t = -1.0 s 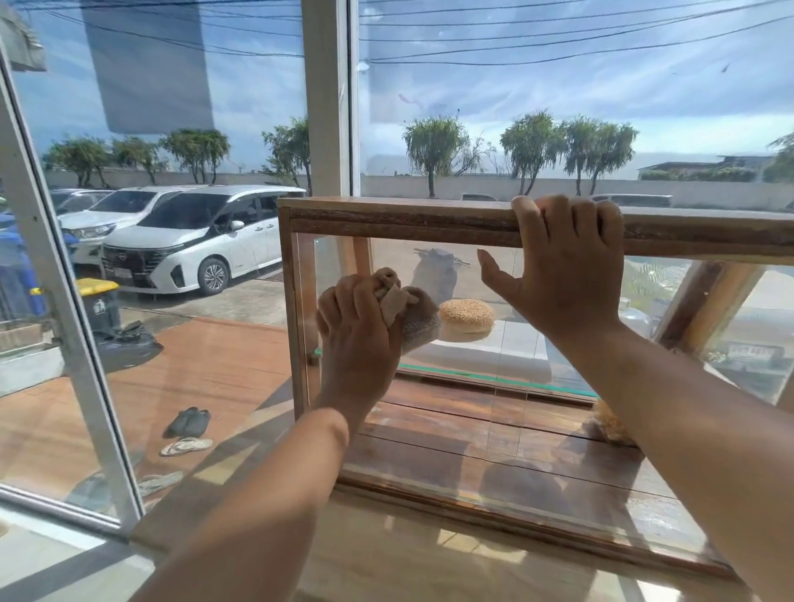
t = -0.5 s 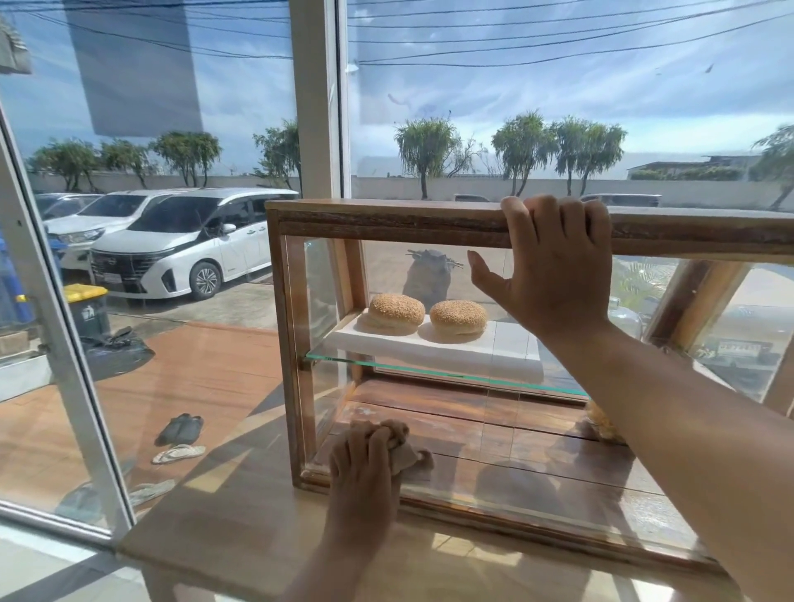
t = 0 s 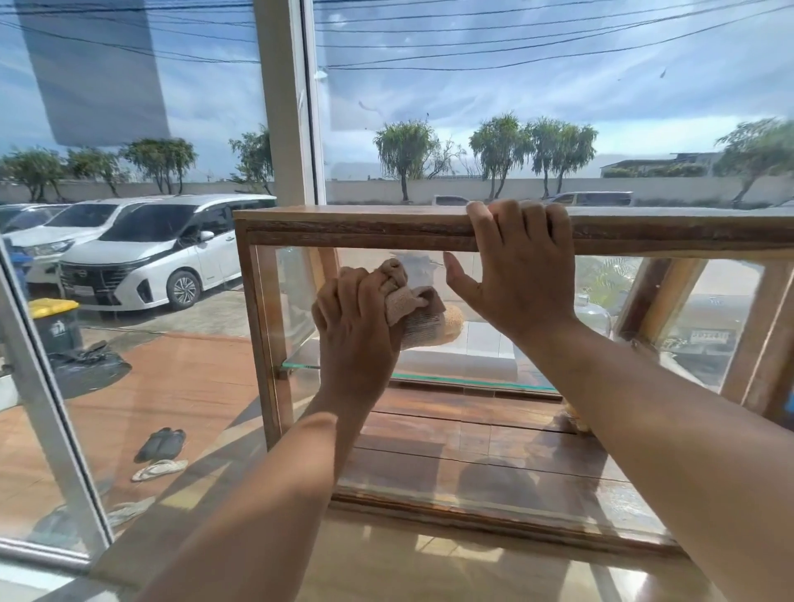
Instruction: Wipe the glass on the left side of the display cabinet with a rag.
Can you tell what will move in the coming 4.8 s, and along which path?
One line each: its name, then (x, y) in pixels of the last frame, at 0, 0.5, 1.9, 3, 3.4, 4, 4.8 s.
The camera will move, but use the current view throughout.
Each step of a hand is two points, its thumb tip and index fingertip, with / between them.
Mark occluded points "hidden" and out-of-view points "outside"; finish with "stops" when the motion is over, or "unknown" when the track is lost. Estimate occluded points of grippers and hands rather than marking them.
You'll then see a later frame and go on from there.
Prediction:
beige cloth rag: (409, 307) (413, 486) (446, 469) (428, 465) (422, 305) (448, 387) (478, 559)
left hand: (400, 306)/(373, 284) (402, 482)/(393, 451) (453, 490)/(446, 448) (424, 472)/(416, 444) (411, 306)/(380, 293) (438, 357)/(431, 354) (406, 445)/(468, 490)
right hand: (459, 244)/(490, 207) (497, 257)/(518, 188) (510, 245)/(544, 196) (514, 243)/(545, 196) (514, 247)/(545, 199) (514, 362)/(523, 326) (520, 525)/(520, 538)

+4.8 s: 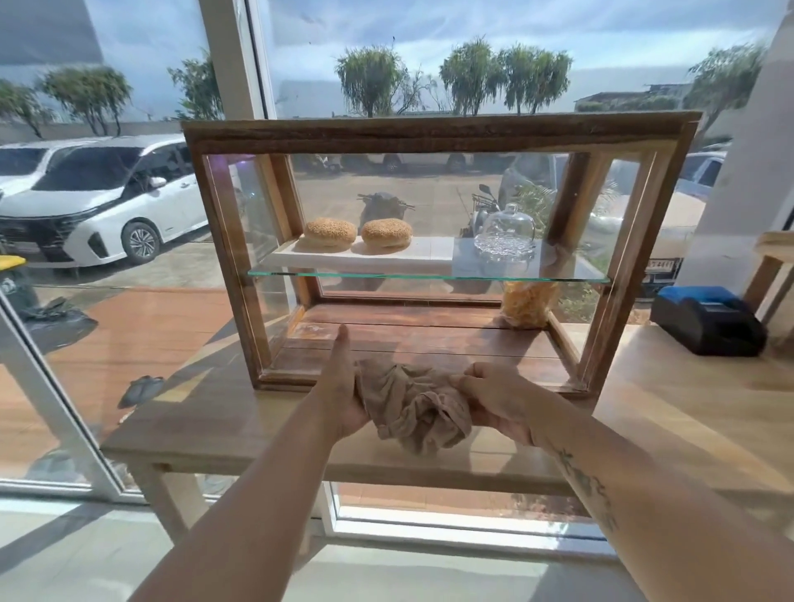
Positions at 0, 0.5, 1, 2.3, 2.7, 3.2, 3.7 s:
beige cloth rag: (416, 405) (443, 446) (437, 439) (442, 442) (616, 450) (651, 425) (641, 428)
left hand: (358, 328)/(409, 360) (448, 436)/(428, 408) (421, 393)/(420, 386) (415, 420)/(416, 413) (524, 441)/(521, 418) (567, 445)/(562, 426) (561, 440)/(569, 416)
right hand: (448, 380)/(448, 388) (448, 423)/(459, 408) (466, 402)/(465, 407) (449, 436)/(443, 408) (623, 436)/(617, 410) (668, 412)/(665, 386) (651, 420)/(635, 392)

